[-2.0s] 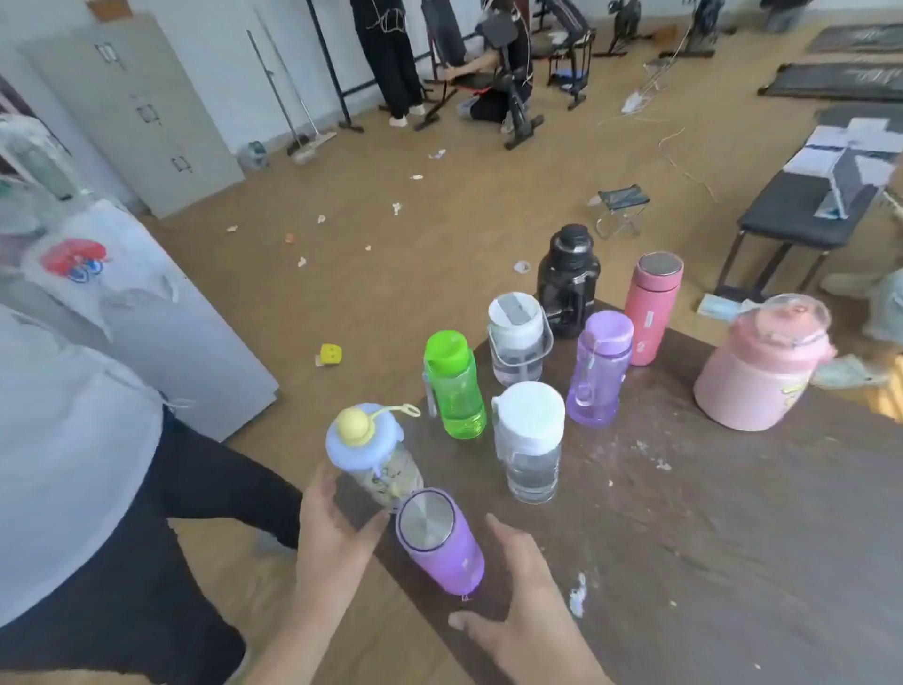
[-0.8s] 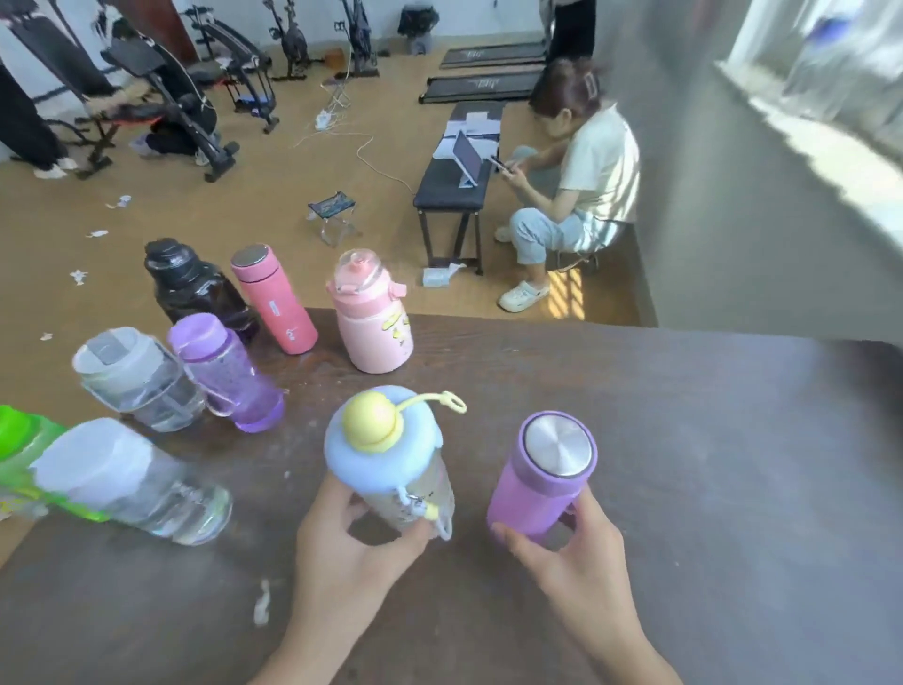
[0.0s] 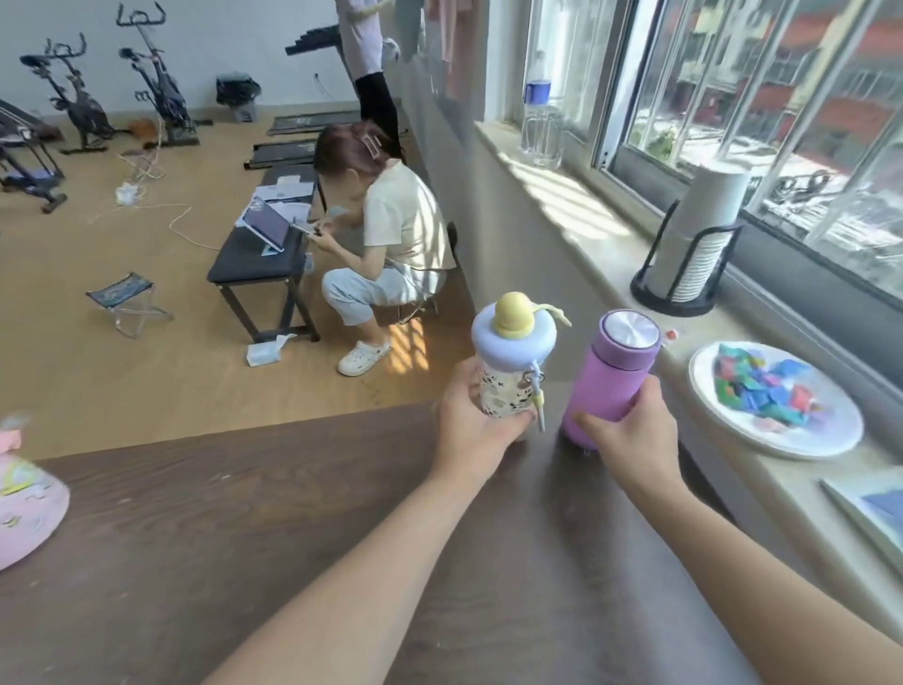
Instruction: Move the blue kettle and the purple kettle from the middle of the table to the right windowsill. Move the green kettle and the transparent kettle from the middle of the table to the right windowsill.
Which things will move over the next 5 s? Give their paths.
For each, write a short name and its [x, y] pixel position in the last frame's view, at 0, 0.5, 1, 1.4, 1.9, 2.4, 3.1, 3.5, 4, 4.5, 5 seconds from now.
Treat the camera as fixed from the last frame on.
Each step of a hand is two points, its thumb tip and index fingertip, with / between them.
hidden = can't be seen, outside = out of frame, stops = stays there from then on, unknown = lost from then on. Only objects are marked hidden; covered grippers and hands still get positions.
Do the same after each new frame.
patterned bottle with blue lid and yellow knob: [511, 360] [534, 361] stops
green plastic bottle: outside outside outside outside outside outside outside [446, 508] [557, 475] [566, 477] [562, 488]
clear bottle with white lid: outside outside outside outside outside outside [229, 602] [612, 510] [681, 467] [672, 472] [672, 472]
left hand: [531, 415]/[496, 374] [548, 414]/[504, 356] [215, 508]/[208, 486] outside outside outside outside [494, 549]/[453, 500] [592, 514]/[541, 473] [588, 543]/[530, 448] outside/[118, 628]
right hand: [582, 418]/[611, 397] [582, 415]/[618, 390] [345, 589]/[355, 554] outside outside outside outside/[204, 639] [554, 570]/[609, 525] [631, 508]/[679, 481] [642, 544]/[697, 515] outside/[163, 660]

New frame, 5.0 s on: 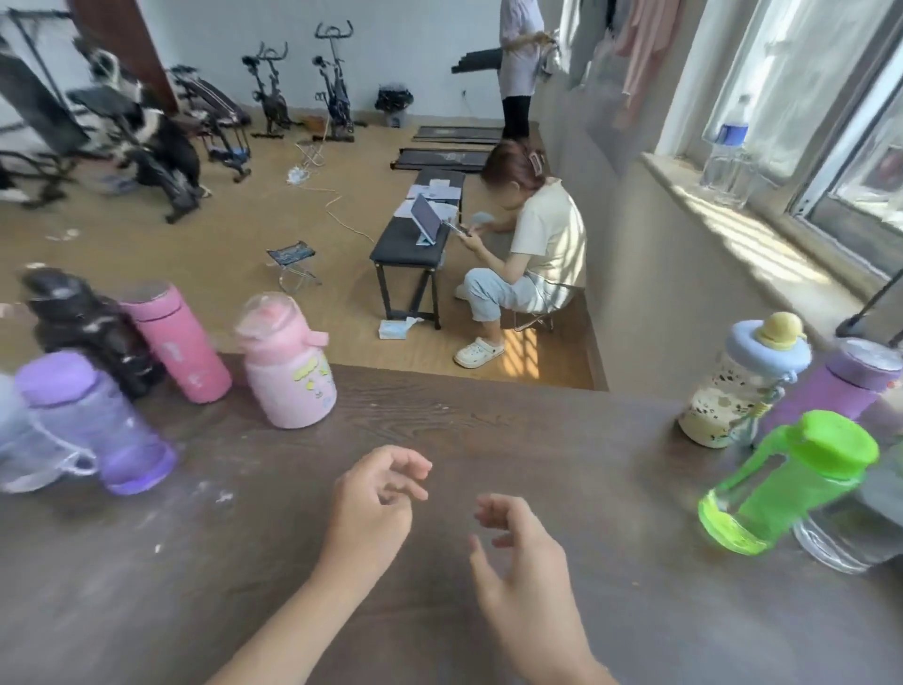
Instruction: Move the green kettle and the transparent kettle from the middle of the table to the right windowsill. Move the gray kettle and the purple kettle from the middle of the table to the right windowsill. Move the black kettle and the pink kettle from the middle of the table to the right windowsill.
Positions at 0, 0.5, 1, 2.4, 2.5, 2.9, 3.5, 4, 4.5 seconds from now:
clear bottle with gray lid and handle: [20, 441] [20, 441] [0, 421] [760, 574] [778, 581] [839, 620] [845, 640] stops
translucent purple bottle: [96, 422] [96, 422] [97, 415] outside outside outside stops
left hand: [381, 517]/[424, 480] outside [51, 455]/outside [774, 664]/[719, 562] [789, 670]/[729, 566] outside/[764, 583] [578, 587]/[595, 548] [71, 464]/[49, 443] [129, 357]/[65, 323]
right hand: [471, 544]/[470, 507] [69, 530]/[139, 448] [84, 469]/[123, 441] [874, 671]/outside [895, 664]/outside outside outside [156, 527]/[183, 469] [147, 378]/[204, 344]

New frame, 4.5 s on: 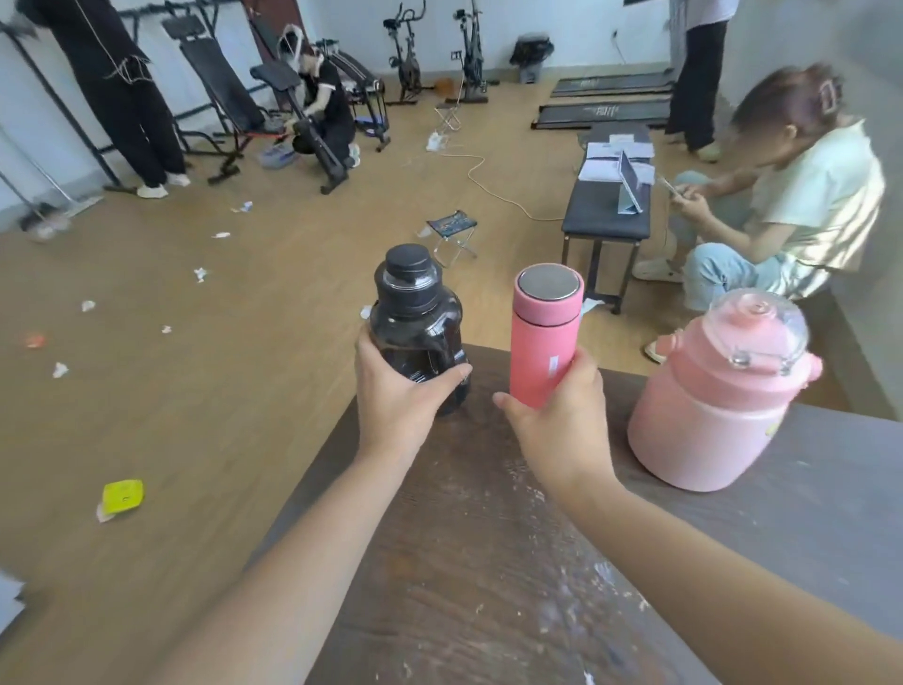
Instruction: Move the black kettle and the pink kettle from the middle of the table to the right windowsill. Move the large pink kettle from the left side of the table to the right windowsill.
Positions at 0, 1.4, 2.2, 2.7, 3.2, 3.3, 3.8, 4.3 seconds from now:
large black bottle: [418, 328] outside hidden hidden hidden hidden hidden hidden
large pale pink kettle: [722, 391] [722, 391] [722, 391] [722, 391] [722, 391] [722, 391] [722, 391] [746, 386]

